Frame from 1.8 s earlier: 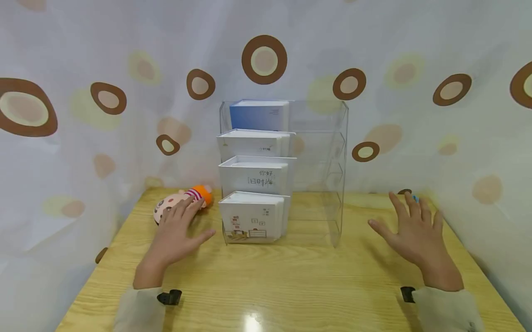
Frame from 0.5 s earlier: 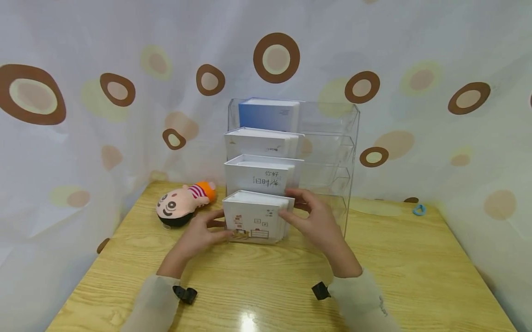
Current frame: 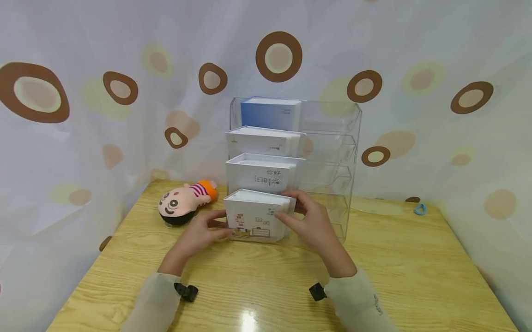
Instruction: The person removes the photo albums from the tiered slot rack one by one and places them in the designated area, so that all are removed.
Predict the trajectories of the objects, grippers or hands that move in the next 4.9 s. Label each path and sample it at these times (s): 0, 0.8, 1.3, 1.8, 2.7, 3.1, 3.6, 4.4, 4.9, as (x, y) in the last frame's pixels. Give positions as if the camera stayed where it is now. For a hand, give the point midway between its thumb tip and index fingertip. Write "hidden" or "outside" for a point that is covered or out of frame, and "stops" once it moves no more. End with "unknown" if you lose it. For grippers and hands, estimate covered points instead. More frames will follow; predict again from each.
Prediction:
white photo album with yellow armchair illustration: (258, 219) (257, 218) (257, 218) (260, 216) (267, 211) (269, 211) (267, 220) (262, 257) (257, 271)
right hand: (284, 204) (283, 204) (283, 204) (286, 202) (296, 197) (299, 197) (296, 203) (290, 231) (286, 238)

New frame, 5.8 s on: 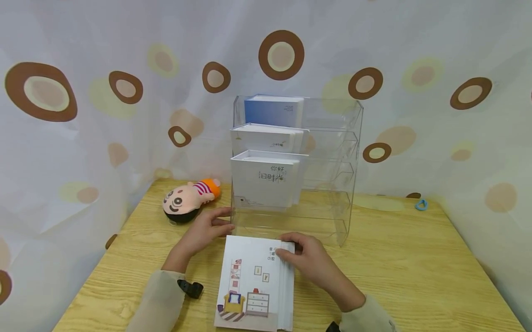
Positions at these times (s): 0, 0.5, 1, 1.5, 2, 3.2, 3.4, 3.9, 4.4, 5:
right hand: (283, 242) (280, 246) (276, 253) (276, 254) (278, 253) (278, 257) (278, 257) (284, 238) (292, 213) (312, 175)

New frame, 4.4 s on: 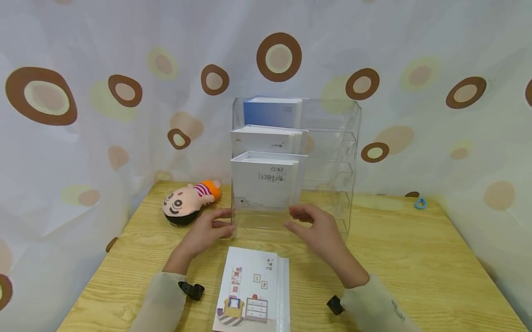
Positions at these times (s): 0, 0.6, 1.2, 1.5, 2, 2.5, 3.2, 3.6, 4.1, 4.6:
right hand: (293, 213) (311, 175) (302, 168) (297, 166) (293, 165) (290, 163) stops

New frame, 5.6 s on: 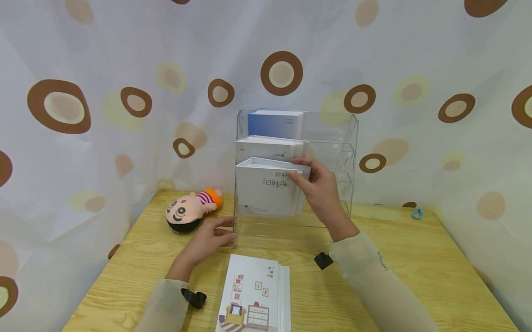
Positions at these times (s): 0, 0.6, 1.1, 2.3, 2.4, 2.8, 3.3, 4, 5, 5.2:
white photo album with black Chinese title: (271, 188) (271, 188) (272, 186) (288, 195) (291, 197) (299, 208) (313, 223) (325, 249) (331, 284) (332, 287)
right hand: (294, 168) (295, 167) (296, 165) (314, 169) (316, 170) (324, 179) (339, 192) (350, 213) (351, 237) (350, 241)

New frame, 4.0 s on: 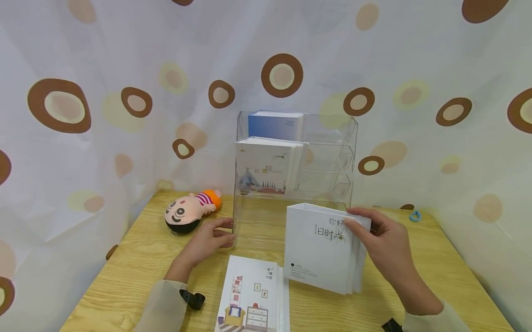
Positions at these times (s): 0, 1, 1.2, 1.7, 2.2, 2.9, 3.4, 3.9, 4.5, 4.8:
white photo album with black Chinese title: (324, 250) (330, 285) (331, 289) (325, 295) (320, 301) (316, 302) stops
right hand: (349, 214) (350, 238) (349, 242) (338, 250) (333, 258) (328, 265) stops

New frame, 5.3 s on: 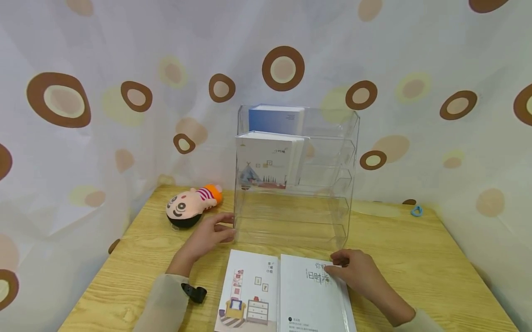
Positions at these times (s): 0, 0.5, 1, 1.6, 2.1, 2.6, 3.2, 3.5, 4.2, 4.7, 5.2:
right hand: (331, 259) (323, 238) (320, 198) (312, 179) (308, 158) (305, 147) (298, 141) (296, 140) (292, 141) (292, 139) (297, 133)

